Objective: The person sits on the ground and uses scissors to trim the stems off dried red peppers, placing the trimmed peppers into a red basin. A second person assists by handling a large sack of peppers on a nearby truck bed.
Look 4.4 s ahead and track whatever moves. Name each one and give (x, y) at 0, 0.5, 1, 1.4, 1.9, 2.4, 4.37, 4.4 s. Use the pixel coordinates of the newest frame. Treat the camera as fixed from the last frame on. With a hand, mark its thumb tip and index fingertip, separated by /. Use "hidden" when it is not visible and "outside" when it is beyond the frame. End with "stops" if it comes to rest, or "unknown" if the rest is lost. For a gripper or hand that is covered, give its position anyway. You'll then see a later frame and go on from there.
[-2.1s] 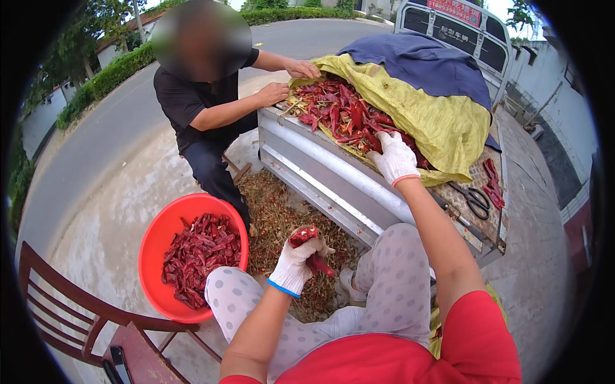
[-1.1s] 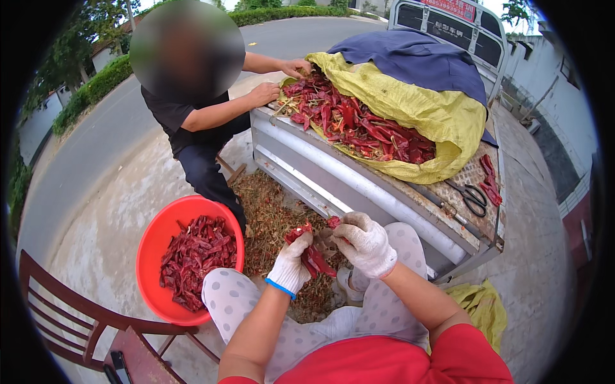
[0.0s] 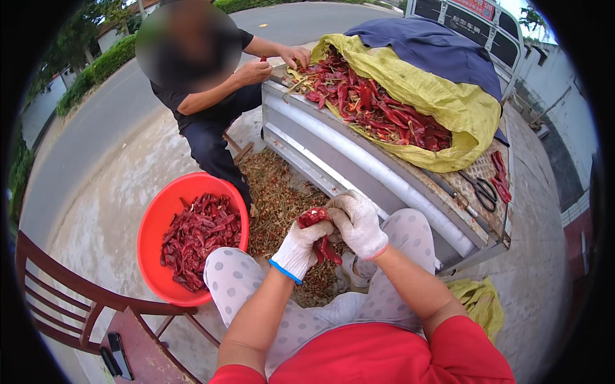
small bunch of dried red peppers: hidden hidden hidden (373, 110) (328, 203) (326, 214) (333, 226) (332, 226)
left hand: (329, 229)/(332, 219) (324, 224)/(319, 214) (212, 234)/(190, 205) (303, 230)/(285, 205) (332, 214)/(332, 202) (330, 221)/(334, 211) (337, 233)/(337, 231) (337, 234)/(337, 232)
right hand: (332, 211)/(329, 205) (351, 189)/(345, 194) (358, 190)/(366, 182) (370, 118)/(377, 115) (332, 213)/(333, 207) (335, 217)/(337, 206) (339, 222)/(338, 231) (339, 220)/(337, 230)

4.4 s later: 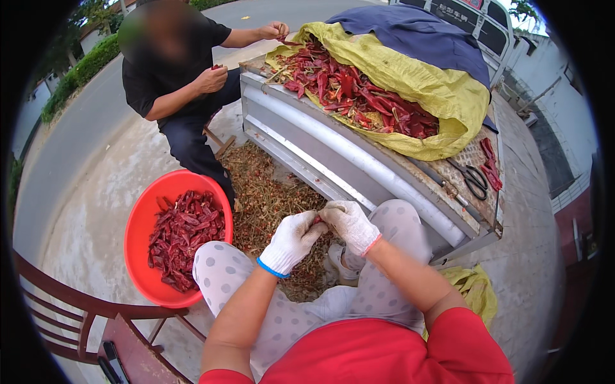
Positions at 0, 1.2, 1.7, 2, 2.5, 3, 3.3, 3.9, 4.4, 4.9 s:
small bunch of dried red peppers: (315, 220) (303, 216) (303, 214) (307, 213) (316, 223) (313, 221) (311, 222) (276, 207) hidden hidden
left hand: (321, 227)/(321, 226) (315, 216)/(311, 212) (311, 204)/(317, 196) (310, 211)/(313, 198) (319, 220)/(322, 205) (327, 224)/(328, 222) (324, 223)/(324, 220) (285, 200)/(288, 200) (197, 200)/(170, 182) (285, 202)/(274, 186)
right hand: (322, 214)/(320, 224) (397, 124)/(405, 119) (355, 177)/(352, 166) (319, 204)/(320, 193) (328, 211)/(327, 201) (326, 211)/(324, 214) (328, 201)/(324, 208) (342, 192)/(341, 182) (389, 134)/(386, 126) (380, 141)/(378, 141)

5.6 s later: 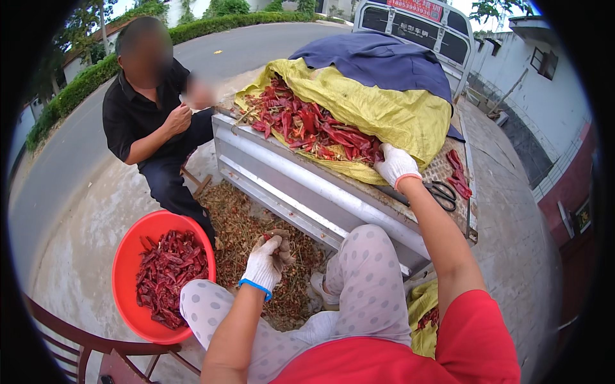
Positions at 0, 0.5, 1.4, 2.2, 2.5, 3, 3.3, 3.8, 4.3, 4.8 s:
black-handled metal scissors: (433, 190) (433, 190) (433, 190) (433, 190) (435, 191) (383, 258) (335, 259) (335, 260) (338, 268) (399, 239)
small bunch of dried red peppers: hidden (310, 242) (294, 250) (285, 250) (294, 244) (300, 253) (297, 253) (297, 255) (294, 254) (307, 255)
left hand: (278, 240)/(281, 234) (288, 245)/(292, 231) (306, 258)/(308, 252) (288, 256)/(296, 251) (296, 252)/(301, 242) (299, 260)/(305, 250) (297, 262)/(303, 251) (299, 264)/(304, 252) (299, 268)/(307, 258) (305, 266)/(311, 259)
right hand: (378, 160)/(385, 150) (321, 229)/(318, 236) (302, 245)/(300, 243) (405, 208)/(409, 197) (444, 200)/(444, 190) (389, 275)/(397, 251) (345, 278)/(351, 246) (347, 273)/(352, 249) (345, 282)/(355, 268) (395, 261)/(410, 240)

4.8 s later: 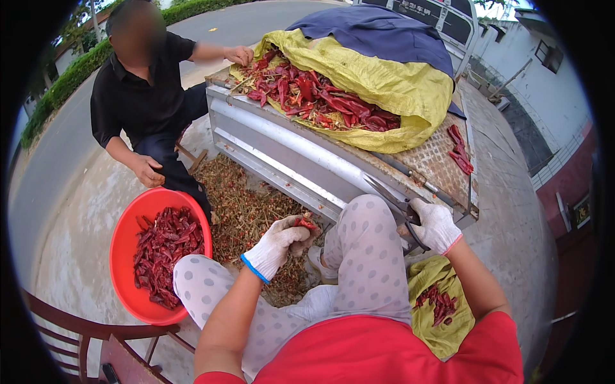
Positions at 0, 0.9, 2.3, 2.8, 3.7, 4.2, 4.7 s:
black-handled metal scissors: (402, 209) (384, 206) hidden (438, 168) stops
small bunch of dried red peppers: (306, 225) (300, 229) (267, 208) (292, 214) (272, 217) (277, 219) (273, 216)
left hand: (303, 237)/(309, 230) (299, 239)/(307, 231) (277, 209)/(284, 202) (295, 224)/(288, 195) (278, 208)/(286, 205) (283, 220)/(287, 209) (291, 221)/(294, 208)
right hand: (396, 233)/(412, 212) (384, 221)/(395, 211) (360, 114)/(361, 122) (292, 201)/(295, 212) (318, 196)/(310, 186) (300, 201)/(296, 196) (287, 210)/(285, 203)

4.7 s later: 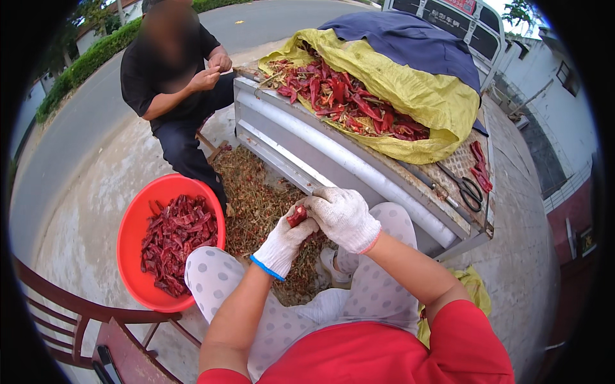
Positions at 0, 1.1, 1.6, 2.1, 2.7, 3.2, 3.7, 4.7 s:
small bunch of dried red peppers: (297, 216) (306, 223) (399, 255) hidden hidden hidden hidden hidden
small bunch of dried red peppers: hidden hidden hidden hidden hidden (346, 174) (320, 215) (314, 220)
left hand: (314, 223)/(318, 209) (294, 209)/(309, 207) (346, 272)/(362, 239) (312, 221)/(319, 218) (303, 215)/(308, 210) (299, 207)/(319, 204) (323, 230)/(325, 209) (323, 227)/(319, 221)
right hand: (312, 211)/(311, 204) (300, 236)/(315, 207) (399, 246)/(401, 240) (441, 201)/(440, 194) (415, 126)/(415, 123) (362, 171)/(360, 163) (337, 210)/(333, 194) (323, 208)/(319, 213)

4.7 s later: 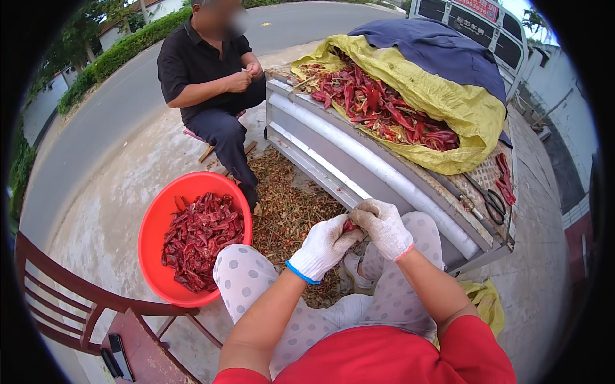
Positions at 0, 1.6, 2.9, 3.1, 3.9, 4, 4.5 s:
black-handled metal scissors: (486, 197) (486, 197) (486, 197) (486, 197) (486, 197) (486, 197) (491, 208)
small bunch of dried red peppers: (348, 227) (335, 212) (340, 221) (340, 222) (346, 221) (337, 221) (340, 220)
left hand: (355, 233)/(351, 228) (345, 220)/(343, 205) (350, 227)/(353, 217) (349, 231)/(353, 223) (351, 227)/(356, 218) (345, 227)/(352, 219) (346, 226)/(350, 213)
right hand: (358, 215)/(353, 220) (344, 244)/(348, 235) (364, 217)/(358, 207) (362, 224)/(357, 214) (385, 214)/(380, 216) (415, 209)/(413, 204) (500, 226)/(503, 216)

